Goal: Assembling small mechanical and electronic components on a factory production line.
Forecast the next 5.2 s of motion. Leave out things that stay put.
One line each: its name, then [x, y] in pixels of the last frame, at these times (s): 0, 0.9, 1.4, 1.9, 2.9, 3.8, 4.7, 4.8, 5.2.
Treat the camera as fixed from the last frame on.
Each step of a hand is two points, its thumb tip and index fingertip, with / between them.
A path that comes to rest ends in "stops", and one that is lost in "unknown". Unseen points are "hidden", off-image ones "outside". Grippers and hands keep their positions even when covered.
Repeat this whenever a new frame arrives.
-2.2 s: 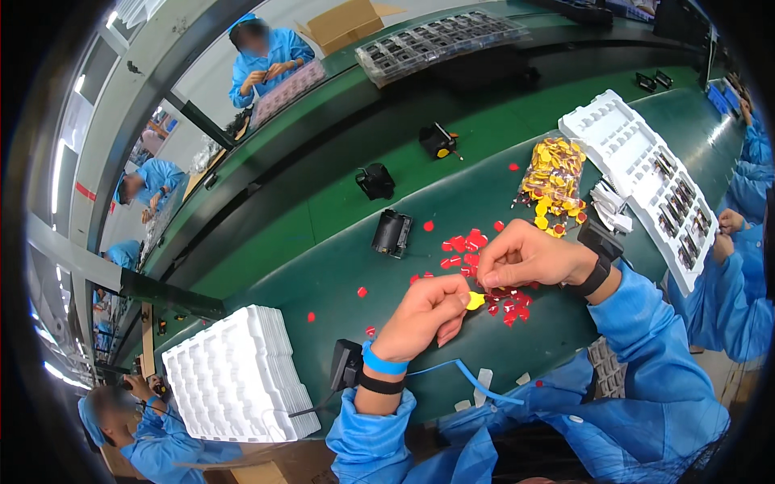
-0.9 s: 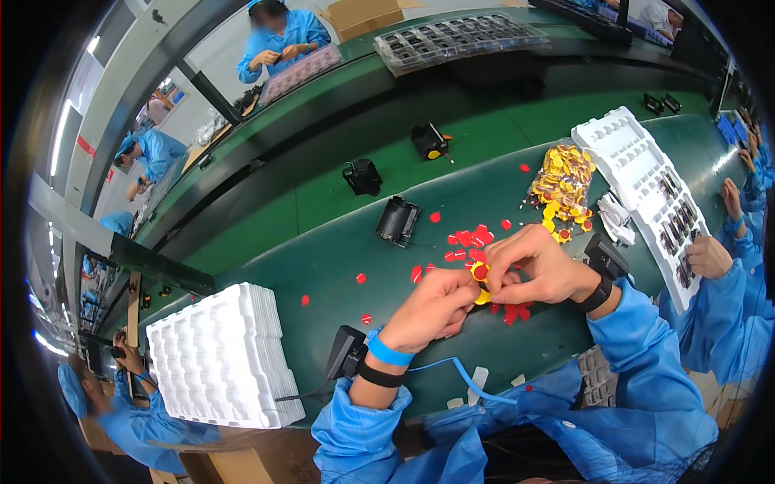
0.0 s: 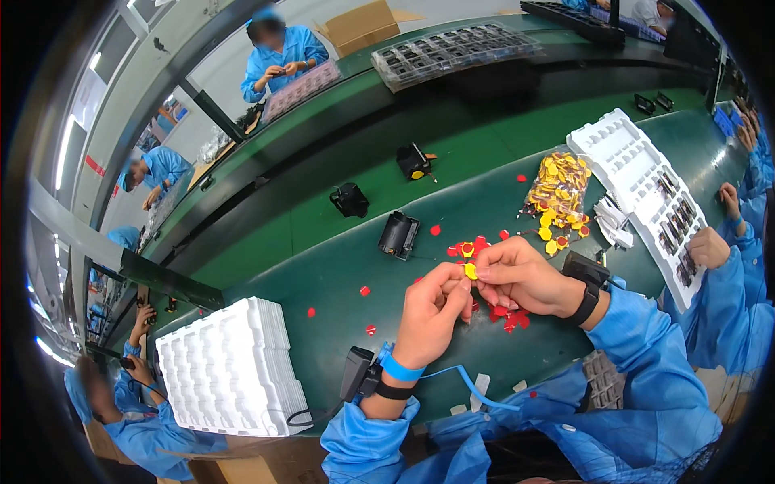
black plastic housing: [398, 235] [398, 235] [398, 235] [415, 256] [468, 282] [434, 291] [474, 291] [478, 291] [471, 293]
yellow disc with wire: [470, 271] [478, 253] [487, 237] [488, 244] [480, 301] hidden hidden hidden hidden
left hand: [466, 282]/[475, 283] [448, 298]/[439, 298] [423, 282]/[417, 277] [414, 252]/[417, 257] [480, 308]/[478, 299] [436, 276]/[442, 278] [477, 282]/[463, 282] stops
right hand: [481, 269]/[483, 285] [486, 250]/[492, 266] [495, 239]/[506, 253] [500, 244]/[502, 255] [484, 297]/[465, 256] [550, 298]/[554, 279] [494, 298]/[507, 282] [492, 297]/[504, 282] [490, 286]/[503, 285]

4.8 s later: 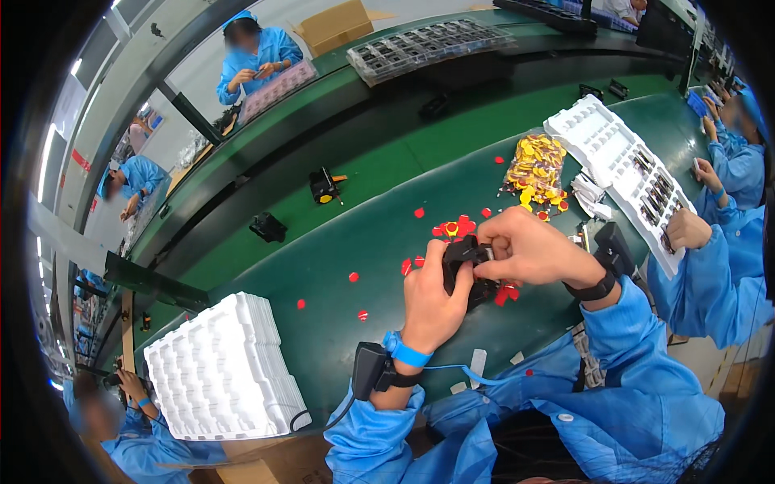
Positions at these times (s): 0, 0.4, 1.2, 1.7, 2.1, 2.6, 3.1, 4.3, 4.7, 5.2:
black plastic housing: [466, 266] [461, 268] [460, 274] [462, 272] [442, 129] [436, 131] [424, 135] stops
black plastic housing: [434, 106] [434, 106] [434, 106] [434, 106] [434, 106] [448, 170] [458, 225] [521, 231] [417, 224] [391, 220]
yellow disc with wire: hidden hidden hidden hidden [451, 141] [441, 142] [422, 146] stops
left hand: [469, 260]/[455, 261] [466, 256]/[456, 261] [465, 262]/[459, 260] [472, 273]/[461, 261] [437, 244]/[428, 244] [433, 246]/[430, 252] [254, 220]/[245, 213] [459, 247]/[456, 250] [434, 253]/[433, 246] [409, 240]/[407, 230]
right hand: [481, 271]/[491, 256] [478, 260]/[491, 257] [483, 264]/[493, 262] [477, 267]/[490, 269] [451, 119]/[457, 110] [393, 130]/[393, 119] [487, 243]/[493, 237] [530, 261]/[532, 252] [490, 230]/[481, 218] [515, 207]/[514, 202]

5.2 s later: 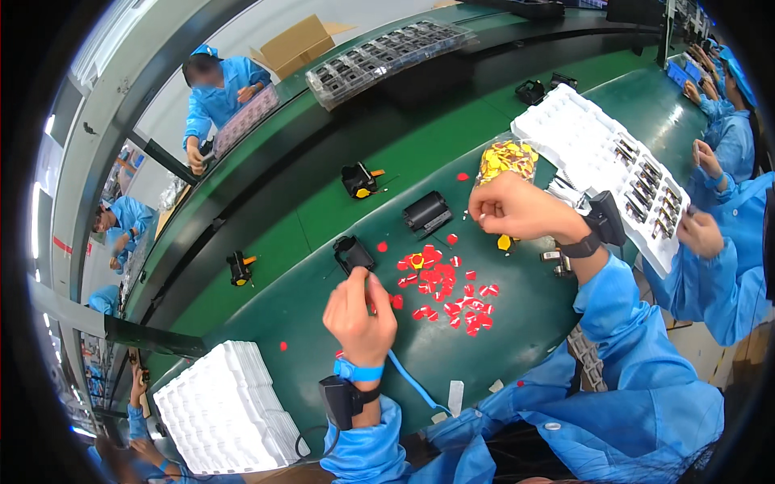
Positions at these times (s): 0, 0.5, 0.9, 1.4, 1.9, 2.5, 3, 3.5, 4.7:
black plastic housing: [355, 255] [355, 255] [355, 255] [355, 255] [355, 255] [355, 255] [350, 259] [353, 263] [428, 299]
yellow disc with wire: hidden [429, 283] [427, 281] [422, 282] [426, 290] [450, 211] [445, 211] [432, 239] [442, 319]
left hand: [375, 280]/[371, 270] [411, 285]/[434, 298] [421, 289]/[434, 297] [410, 289]/[427, 298] [420, 301]/[422, 303] [419, 296]/[429, 283] [337, 234]/[318, 245] [370, 277]/[364, 277] [437, 321]/[432, 316]
right hand: [485, 230]/[484, 224] [446, 286]/[441, 278] [443, 287]/[440, 280] [441, 290]/[431, 283] [441, 286]/[442, 291] [456, 212]/[465, 221] [447, 218]/[455, 226] [441, 244]/[448, 252] [439, 308]/[426, 285]

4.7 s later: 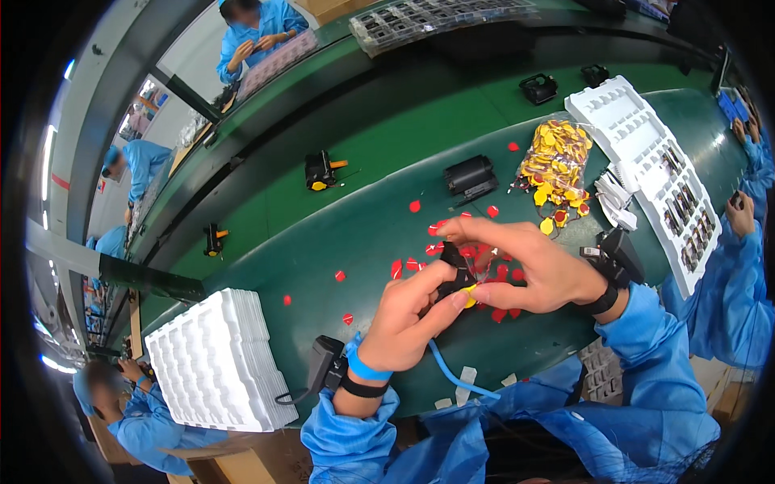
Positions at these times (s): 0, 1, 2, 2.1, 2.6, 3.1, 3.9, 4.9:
black plastic housing: [458, 271] [470, 279] [471, 279] [470, 280] [464, 288] [480, 288] [441, 297] [363, 154]
yellow disc with wire: [470, 296] hidden hidden hidden hidden hidden [454, 327] [366, 171]
small metal and black mechanism: hidden [590, 250] [491, 249] [490, 249] [483, 259] [495, 259] [453, 274] hidden
left hand: [464, 298]/[458, 291] [467, 271]/[467, 266] [478, 271]/[457, 270] [478, 269]/[461, 269] [474, 269]/[463, 269] [487, 289]/[471, 260] [471, 300]/[432, 250] [442, 269]/[456, 257]
right hand: [471, 284]/[460, 255] [595, 248]/[609, 250] [487, 265]/[506, 265] [486, 266]/[504, 266] [484, 278]/[500, 279] [496, 274]/[506, 283] [468, 284]/[463, 298] [500, 163]/[508, 158]

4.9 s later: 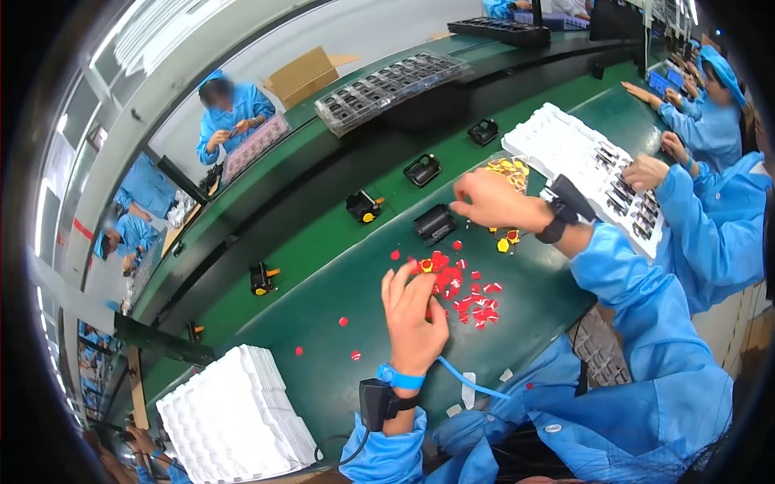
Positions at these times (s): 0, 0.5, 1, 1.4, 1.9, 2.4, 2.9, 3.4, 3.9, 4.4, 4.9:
black plastic housing: [435, 224] [435, 224] [435, 224] [435, 224] [435, 224] [435, 224] [435, 224] [394, 226] [438, 272] [447, 278] [453, 276]
yellow disc with wire: hidden hidden hidden [454, 287] [441, 280] [468, 210] [467, 202] [467, 204] [452, 274] [456, 285] [458, 292]
left hand: [429, 298]/[438, 284] [420, 295]/[420, 288] [444, 296]/[443, 289] [444, 286]/[454, 296] [443, 291]/[446, 288] [454, 295]/[450, 295] [454, 289]/[460, 278] [401, 254]/[404, 246] [458, 284]/[446, 274] [463, 298]/[456, 281] [458, 289]/[455, 283]
right hand: [458, 207]/[464, 202] [497, 233]/[503, 231] [487, 243]/[498, 237] [450, 280]/[457, 288] [451, 275]/[453, 286] [480, 208]/[484, 220] [477, 203]/[483, 214] [475, 204]/[479, 214] [463, 268]/[463, 272] [469, 279]/[471, 276] [464, 290]/[441, 263]

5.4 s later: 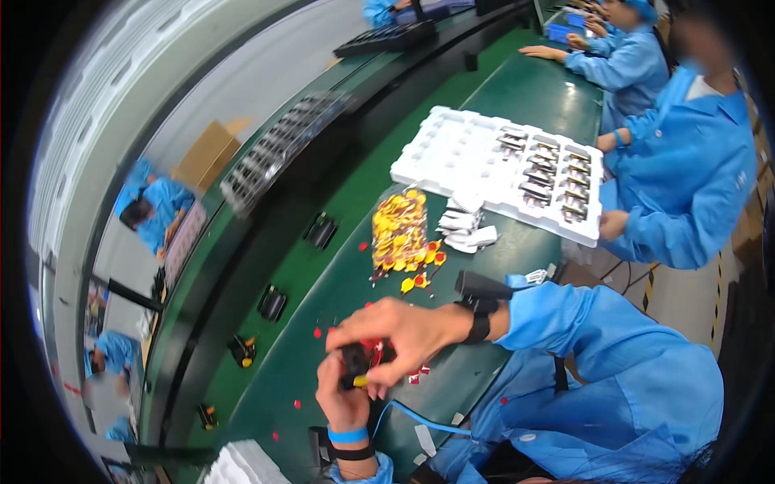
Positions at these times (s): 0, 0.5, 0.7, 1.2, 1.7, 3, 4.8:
black plastic housing: [357, 362] [337, 356] [339, 358] [342, 363] [346, 354] [331, 358] [285, 268]
yellow disc with wire: [360, 380] hidden hidden hidden hidden hidden [296, 276]
small metal and black mechanism: hidden hidden [573, 210] [564, 191] [361, 340] [341, 326] hidden
left hand: [323, 358]/[342, 345] [327, 348]/[337, 348] [330, 350]/[341, 346] [340, 351]/[345, 343] [358, 344]/[351, 345] [352, 345]/[334, 340] [344, 347]/[355, 346]
right hand: [375, 379]/[332, 346] [561, 180]/[559, 177] [576, 211]/[577, 206] [569, 206]/[581, 206] [371, 352]/[393, 347] [351, 331]/[361, 326] [359, 337]/[365, 344]

